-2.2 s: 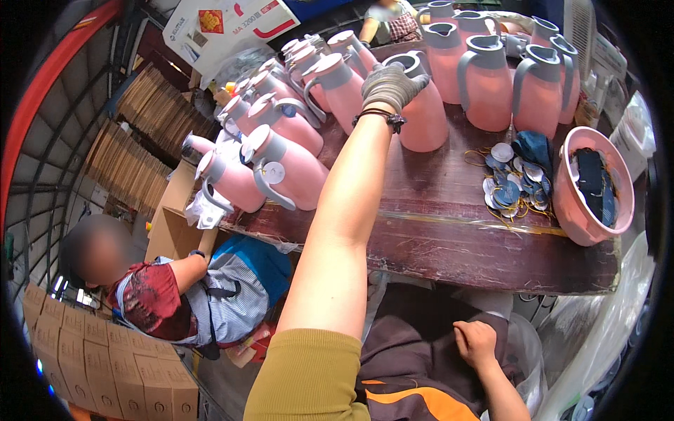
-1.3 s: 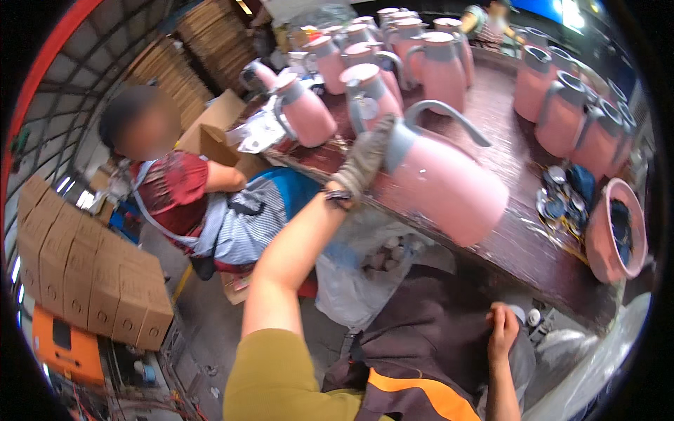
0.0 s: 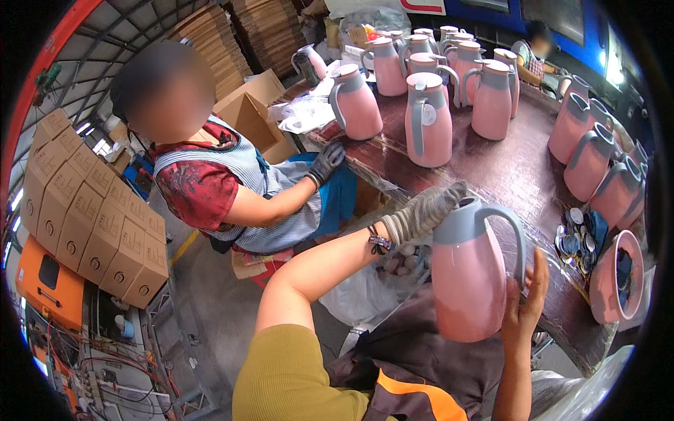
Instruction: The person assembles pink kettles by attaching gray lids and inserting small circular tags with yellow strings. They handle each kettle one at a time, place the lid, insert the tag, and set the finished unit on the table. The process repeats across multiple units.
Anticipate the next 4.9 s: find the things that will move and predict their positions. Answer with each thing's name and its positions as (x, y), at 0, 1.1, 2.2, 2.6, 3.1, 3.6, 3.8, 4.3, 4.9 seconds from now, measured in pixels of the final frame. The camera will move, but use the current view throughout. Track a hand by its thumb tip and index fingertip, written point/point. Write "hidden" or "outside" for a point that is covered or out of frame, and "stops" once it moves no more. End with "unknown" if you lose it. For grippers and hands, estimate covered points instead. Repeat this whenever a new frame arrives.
pink kettle with gray handle: (468, 274) (456, 322) (479, 308) (501, 305) (482, 306) (485, 305) (480, 316) (474, 317) (492, 341)
gray round base cap: hidden hidden hidden (560, 318) (532, 329) (507, 356) (492, 376) (465, 375) hidden
left hand: (467, 181)/(465, 216) (485, 293)/(472, 283) (477, 251)/(479, 253) (461, 255)/(471, 264) (451, 256)/(458, 266) (452, 230)/(465, 231) (458, 238)/(467, 239) (468, 269)/(478, 236) (484, 333)/(490, 319)

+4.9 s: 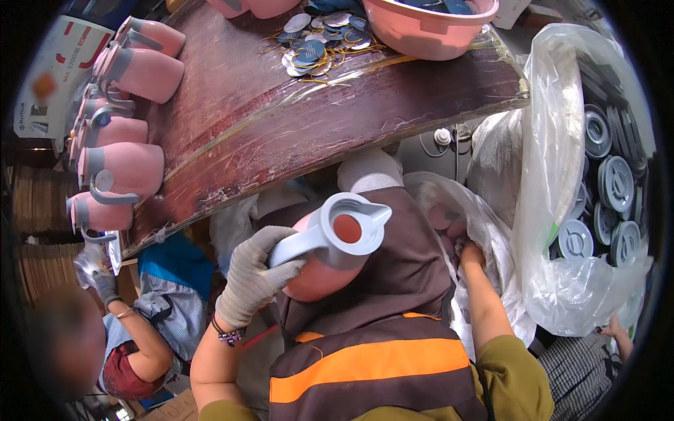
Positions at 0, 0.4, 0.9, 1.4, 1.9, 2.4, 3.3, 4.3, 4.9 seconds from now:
pink kettle with gray handle: (329, 250) (342, 252) (311, 260) (305, 274) (300, 261) (307, 264) (295, 267) (287, 267) (277, 247)
pink lid with gray lever: hidden (436, 210) (379, 244) (349, 274) (360, 248) (365, 271) (357, 249) (312, 220) (266, 185)
left hand: (302, 263)/(295, 240) (332, 271)/(324, 245) (337, 293)/(334, 264) (305, 254)/(305, 232) (309, 283)/(309, 260) (308, 287)/(313, 262) (303, 260)/(305, 231) (327, 298)/(338, 293) (290, 257)/(309, 235)
right hand: (459, 247)/(467, 239) (447, 231)/(454, 212) (370, 279)/(358, 217) (347, 292)/(324, 258) (370, 272)/(365, 208) (387, 243)/(338, 238) (384, 317)/(362, 257) (317, 268)/(293, 202) (326, 52)/(330, 30)

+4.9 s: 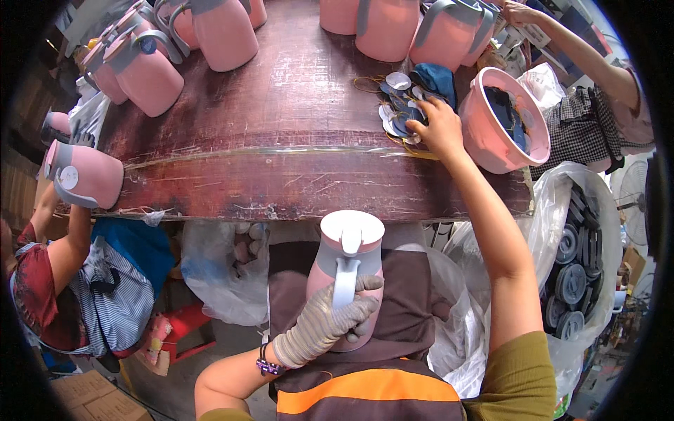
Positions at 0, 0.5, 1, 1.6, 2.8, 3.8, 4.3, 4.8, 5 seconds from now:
pink kettle with gray handle: (345, 289) (347, 290) (349, 296) (350, 293) (352, 294) (352, 294) (363, 301) (358, 305) (358, 305)
pink lid with gray lever: (352, 227) (347, 227) (346, 228) (346, 226) (350, 226) (350, 226) (370, 231) (365, 233) (365, 233)
round tag with yellow string: (414, 124) (439, 135) (450, 138) (463, 139) (430, 242) (360, 316) (356, 316) (340, 301) (371, 285)
round tag with yellow string: hidden (413, 146) (425, 144) (445, 152) (412, 140) stops
left hand: (372, 303)/(376, 285) (324, 288)/(344, 288) (327, 289)/(344, 286) (327, 287)/(345, 286) (334, 293)/(346, 277) (335, 305)/(338, 299) (338, 309)/(335, 292) (307, 284)/(307, 269) (319, 280)/(320, 268)
right hand: (410, 121)/(421, 104) (454, 132)/(450, 130) (455, 144)/(459, 131) (467, 145)/(470, 129) (425, 244)/(417, 237) (397, 305)/(381, 298) (362, 310)/(361, 277) (347, 296)/(348, 278) (355, 289)/(357, 277)

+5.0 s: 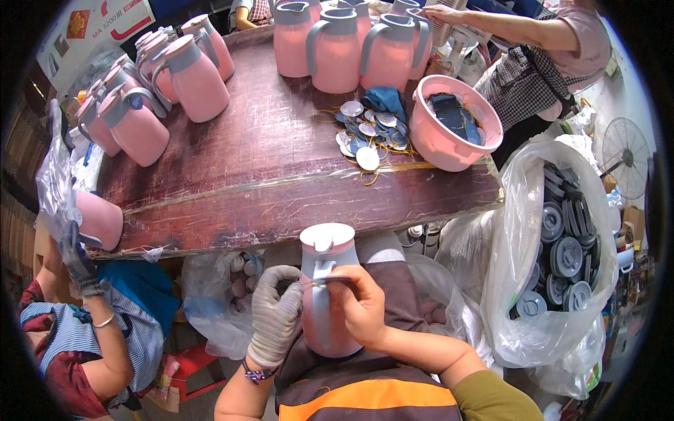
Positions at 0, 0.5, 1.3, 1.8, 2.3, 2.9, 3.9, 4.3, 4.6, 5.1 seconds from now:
pink kettle with gray handle: (332, 300) (329, 308) (189, 177) (157, 136) stops
pink lid with gray lever: (327, 236) (327, 250) (146, 116) (125, 102) stops
round tag with yellow string: (335, 279) (390, 210) (169, 168) (140, 134) stops
pink kettle with gray handle: (335, 55) (335, 55) (335, 55) (335, 55) (339, 53) (278, 89) (397, 305) (388, 296) (389, 286) (365, 286)
gray round base cap: hidden hidden hidden hidden hidden hidden hidden hidden (497, 244) (435, 276)
left hand: (298, 287)/(297, 277) (326, 323)/(327, 319) (166, 184)/(170, 179) (235, 171)/(231, 164) (326, 60)/(319, 59) (292, 161)/(299, 177) (338, 254)/(342, 240) (313, 259)/(331, 251) (311, 261)/(333, 255) (289, 276)/(311, 272)
right hand: (329, 291)/(329, 280) (383, 225)/(382, 216) (380, 257)/(375, 254) (373, 269)/(374, 266) (370, 265)/(373, 261) (377, 255)/(380, 235) (536, 263)/(539, 261) (532, 295)/(534, 298) (508, 278)/(512, 263) (436, 322)/(437, 301)

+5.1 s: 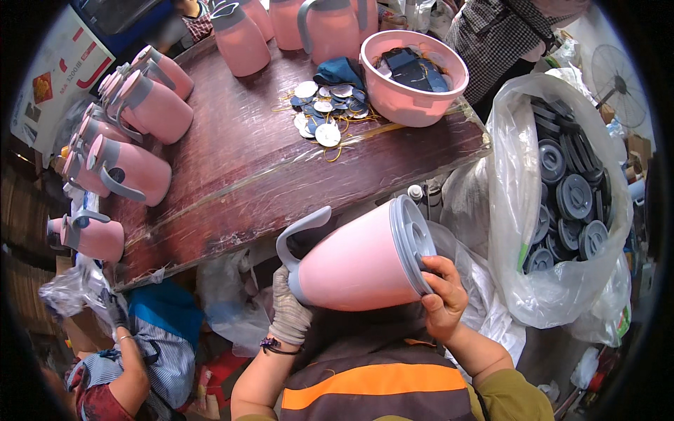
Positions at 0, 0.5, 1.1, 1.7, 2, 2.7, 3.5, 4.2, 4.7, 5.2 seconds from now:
pink kettle with gray handle: (356, 263) (342, 256) (332, 262) (337, 261) (334, 262) (323, 278) (332, 282) (336, 290) (317, 312) (328, 294)
gray round base cap: (413, 244) (409, 225) (404, 255) (401, 258) (413, 266) hidden hidden hidden hidden hidden
pink lid with gray lever: hidden hidden hidden hidden hidden hidden hidden (376, 262) (340, 309) (372, 248)
left hand: (277, 268)/(301, 259) (245, 280)/(247, 244) (255, 251)/(277, 246) (250, 254)/(270, 244) (236, 257)/(252, 234) (278, 281)/(278, 253) (301, 284)/(299, 258) (323, 307)/(321, 281) (318, 269)/(312, 254) (382, 321)/(367, 298)
right hand: (422, 295)/(420, 272) (426, 241)/(409, 231) (413, 318)/(405, 271) (408, 287)/(404, 244) (400, 266)/(396, 237) (433, 270)/(437, 270) (445, 310)/(448, 310) (400, 237)/(390, 235) (358, 334)/(333, 309) (363, 252)/(371, 224)

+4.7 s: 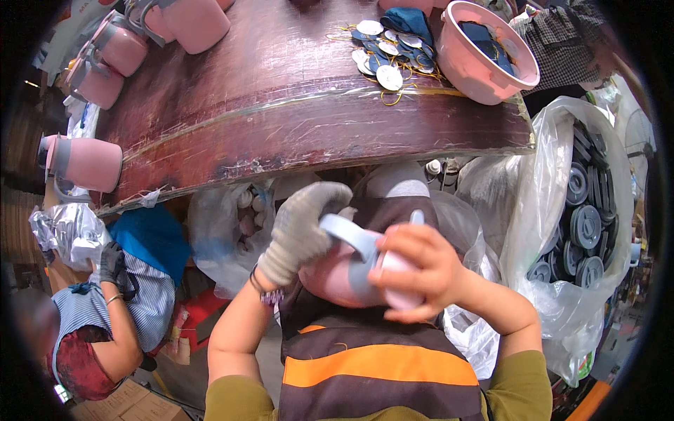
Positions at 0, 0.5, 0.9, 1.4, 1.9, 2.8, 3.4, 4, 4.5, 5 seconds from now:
pink kettle with gray handle: (342, 272) (355, 252) (343, 263) (340, 295) (342, 249) (349, 236) (346, 240) (346, 240) (309, 223) (148, 110)
pink lid with gray lever: (402, 276) (418, 210) (392, 250) (393, 324) (372, 181) (348, 166) (352, 163) (352, 163) (282, 137) (99, 88)
round tag with yellow string: (390, 78) (390, 78) (390, 78) (390, 78) (390, 78) (360, 238) (353, 230) (379, 183) (244, 215) hidden
left hand: (352, 220)/(349, 202) (409, 294)/(396, 265) (342, 220)/(342, 201) (370, 245)/(371, 232) (376, 270)/(383, 257) (332, 243)/(332, 231) (339, 256)/(340, 239) (319, 222)/(326, 216) (284, 268)/(287, 265) (179, 133)/(186, 137)
right hand: (391, 305)/(376, 273) (405, 212)/(415, 184) (423, 308)/(410, 249) (397, 352)/(371, 318) (399, 190)/(375, 147) (372, 254)/(375, 249) (363, 251)/(359, 204) (386, 186)/(380, 174) (429, 163)/(421, 158) (402, 201)/(394, 200)

